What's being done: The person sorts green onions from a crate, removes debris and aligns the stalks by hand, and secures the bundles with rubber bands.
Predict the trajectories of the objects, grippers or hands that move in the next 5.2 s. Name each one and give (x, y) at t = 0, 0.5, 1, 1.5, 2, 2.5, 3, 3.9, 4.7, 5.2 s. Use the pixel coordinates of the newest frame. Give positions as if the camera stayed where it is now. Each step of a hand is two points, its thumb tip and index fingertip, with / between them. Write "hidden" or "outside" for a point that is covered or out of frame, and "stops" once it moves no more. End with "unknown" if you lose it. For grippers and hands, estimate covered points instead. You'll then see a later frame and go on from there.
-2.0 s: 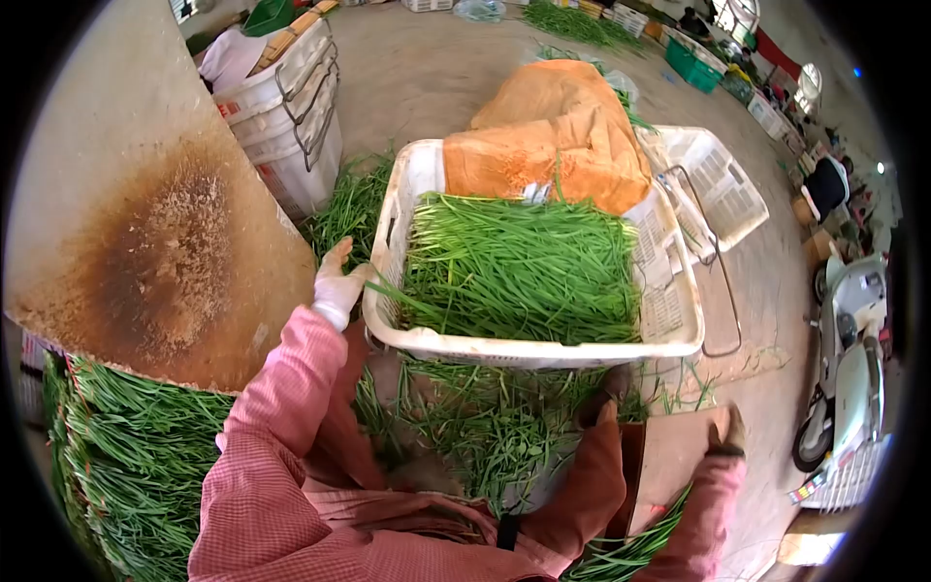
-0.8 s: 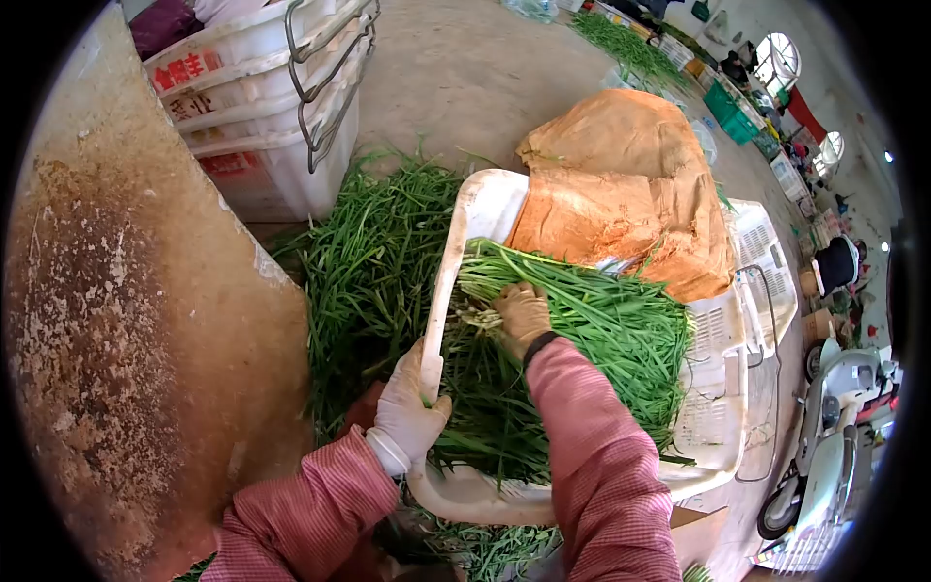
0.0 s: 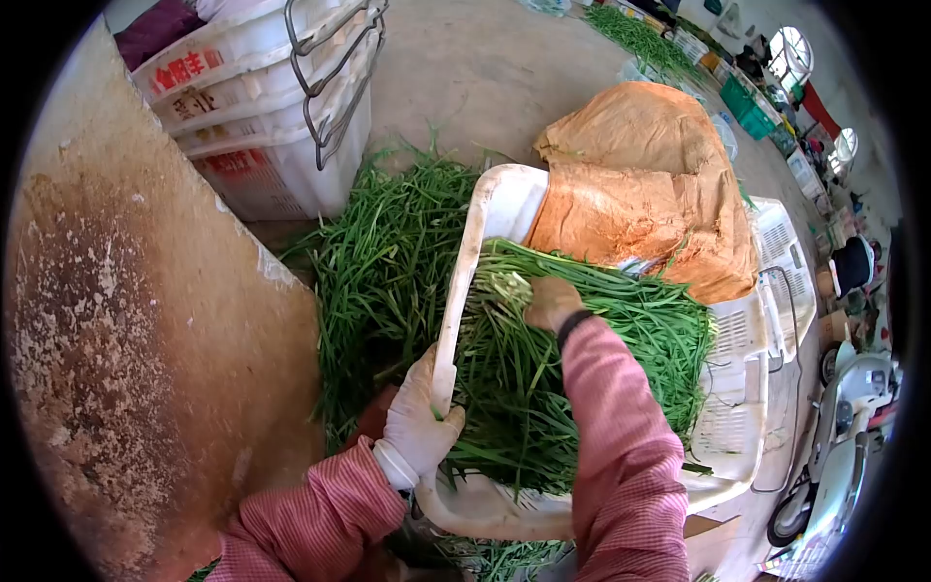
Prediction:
bunch of green onions: (521, 308) (519, 335) (634, 357) (613, 368) (716, 364) hidden hidden outside outside outside
left hand: (459, 407)/(438, 348) (460, 407)/(439, 346) (569, 380)/(589, 312) (582, 374)/(616, 310) (537, 371)/(548, 335) (592, 352)/(573, 237) unknown
right hand: (533, 313)/(532, 287) (513, 338)/(513, 330) (644, 333)/(632, 323) (612, 334)/(608, 317) (750, 307)/(742, 308) unknown

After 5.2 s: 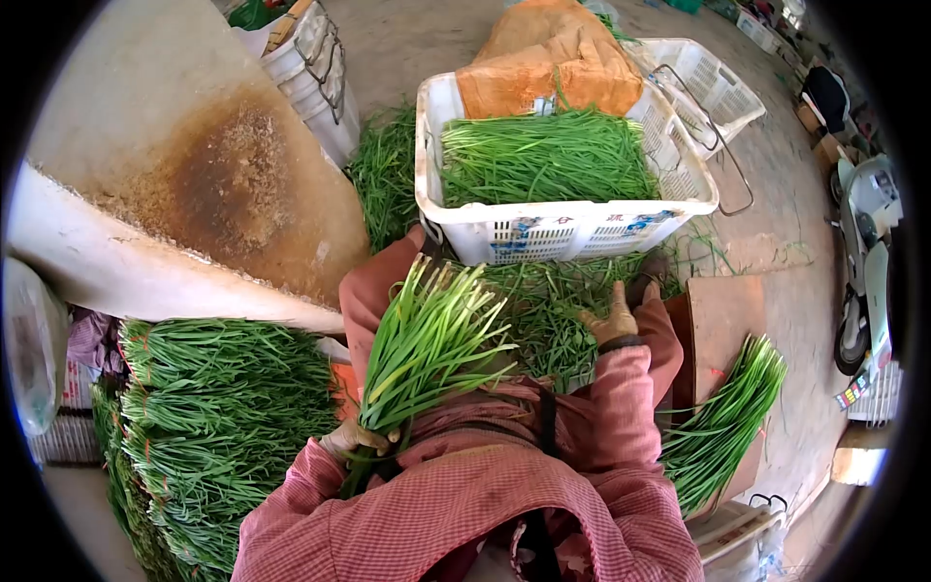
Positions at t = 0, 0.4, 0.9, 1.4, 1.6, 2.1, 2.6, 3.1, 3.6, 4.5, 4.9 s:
bunch of green onions: (419, 349) (424, 348) (420, 347) (425, 346) (428, 350) (426, 342) (411, 309) (423, 318) (427, 330) (457, 349) (453, 359)
left hand: (393, 441)/(399, 415) (396, 442)/(403, 417) (394, 441)/(402, 418) (401, 441)/(409, 419) (400, 441)/(408, 419) (384, 440)/(398, 421) (402, 415)/(408, 387) (419, 416)/(413, 388) (416, 423)/(410, 388) (416, 434)/(415, 403) (410, 439)/(411, 410)
right hand: (596, 298)/(597, 288) (479, 334)/(490, 302) (556, 295)/(555, 289) (531, 310)/(528, 308) (556, 303)/(561, 281) (598, 292)/(594, 286) (547, 307)/(550, 294) (466, 339)/(458, 353) (508, 353)/(500, 365) (534, 314)/(566, 255) (586, 257)/(584, 262)

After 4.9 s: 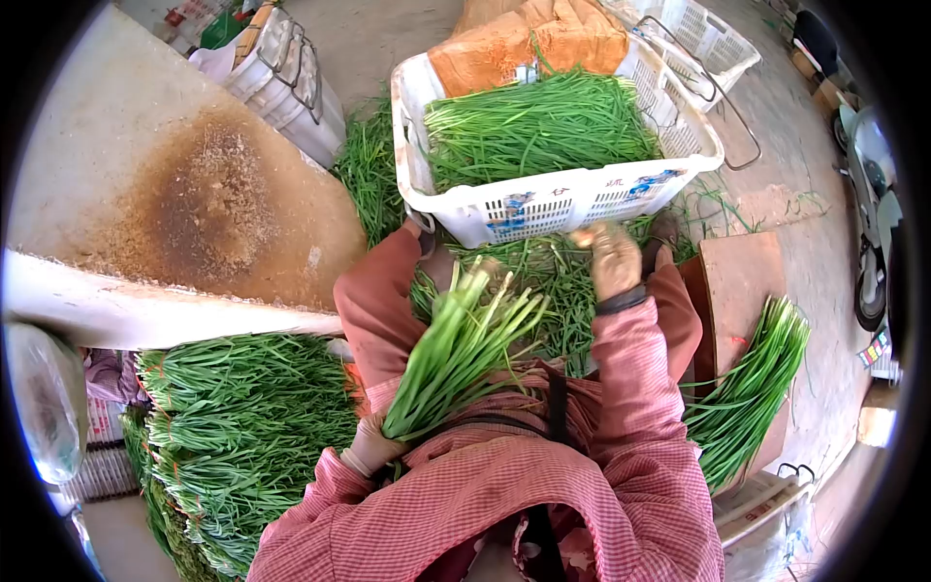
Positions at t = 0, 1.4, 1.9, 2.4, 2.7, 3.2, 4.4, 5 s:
bunch of green onions: (454, 354) (478, 362) (476, 362) (458, 354) (426, 342) (419, 302) (472, 343) (469, 348)
left hand: (417, 439)/(417, 410) (425, 440)/(426, 410) (423, 432)/(421, 398) (417, 437)/(418, 413) (401, 439)/(403, 419) (406, 404)/(402, 373) (466, 404)/(483, 372) (463, 400)/(475, 371)
right hand: (581, 233)/(580, 238) (530, 324)/(532, 267) (562, 293)/(574, 248) (518, 348)/(523, 354) (644, 245)/(627, 250) (513, 270)/(460, 280) (521, 318)/(515, 314) (535, 318)/(526, 299)

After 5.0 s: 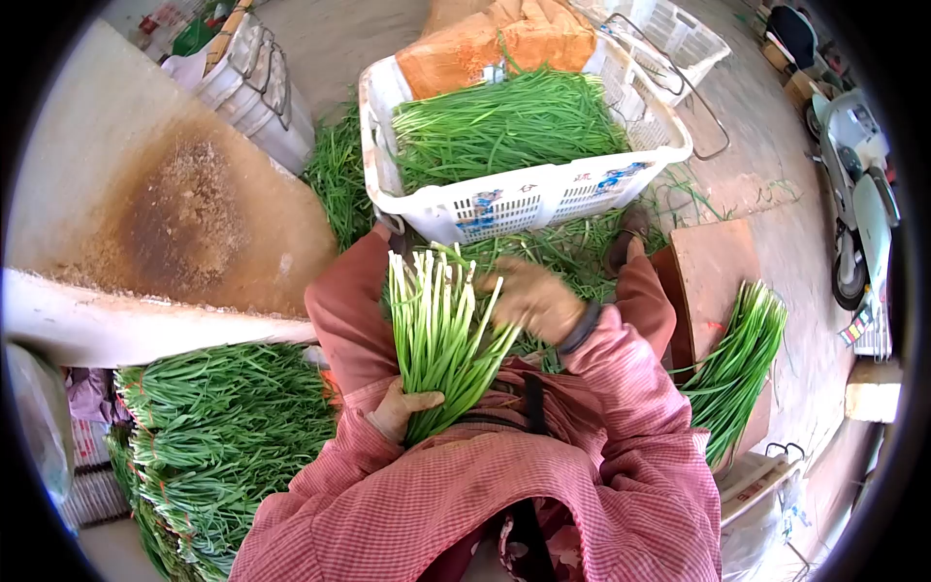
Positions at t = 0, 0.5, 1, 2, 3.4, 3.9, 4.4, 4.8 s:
left hand: (440, 399)/(451, 369) (452, 424)/(463, 376) (454, 399)/(456, 377) (412, 370)/(440, 366) (450, 420)/(465, 371) (480, 345)/(493, 323) (461, 319)/(474, 298) (464, 336)/(473, 306)
right hand: (507, 313)/(497, 294) (510, 316)/(498, 302) (452, 334)/(453, 308) (653, 159)/(628, 153) (472, 301)/(459, 264) (481, 246)/(468, 254) (483, 301)/(492, 307) (525, 261)/(524, 263)

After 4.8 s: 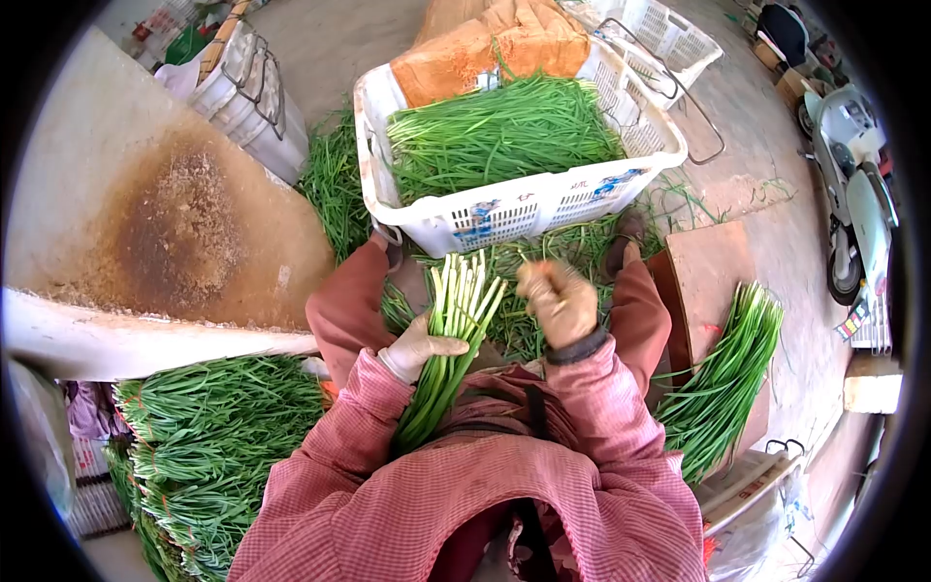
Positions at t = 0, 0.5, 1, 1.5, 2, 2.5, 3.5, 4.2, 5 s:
bunch of green onions: (448, 349) (451, 352) (448, 347) (448, 353) (448, 365) (446, 357) (445, 355) (407, 275) (274, 172)
left hand: (467, 349)/(475, 318) (470, 359)/(484, 320) (470, 348)/(475, 310) (461, 344)/(481, 313) (457, 338)/(491, 323) (434, 296)/(480, 316) (461, 350)/(490, 300) (399, 137)/(416, 127) (232, 75)/(217, 50)
right hand: (527, 273)/(526, 275) (526, 287)/(527, 296) (574, 237)/(558, 232) (485, 298)/(474, 272) (486, 285)/(475, 258) (483, 308)/(483, 307) (618, 268)/(607, 279) (415, 322)/(401, 253) (550, 278)/(551, 257)

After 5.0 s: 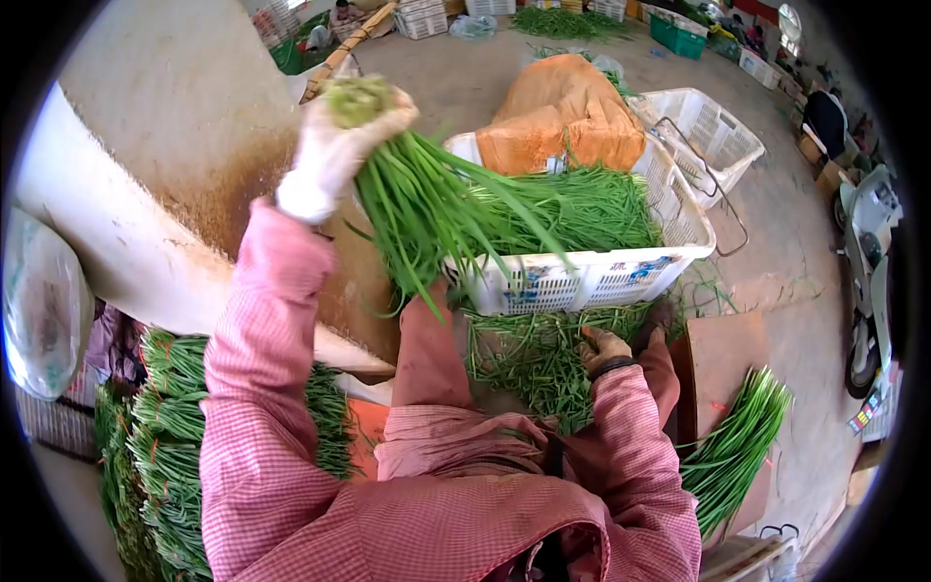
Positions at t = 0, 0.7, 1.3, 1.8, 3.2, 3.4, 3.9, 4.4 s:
bunch of green onions: (415, 189) (460, 207) (464, 343) (463, 343) (531, 343) (536, 356) (578, 365) (623, 405)
left hand: (405, 116)/(394, 92) (425, 95)/(412, 84) (494, 434)/(493, 434) (496, 432)/(496, 432) (538, 317)/(499, 256) (517, 276)/(521, 271) (600, 397)/(599, 345) (634, 405)/(645, 360)
right hand: (580, 342)/(584, 325) (536, 341)/(538, 328) (570, 372)/(578, 361) (498, 335)/(508, 313) (526, 385)/(557, 344) (531, 404)/(557, 373) (566, 405)/(606, 367) (656, 385)/(668, 367)

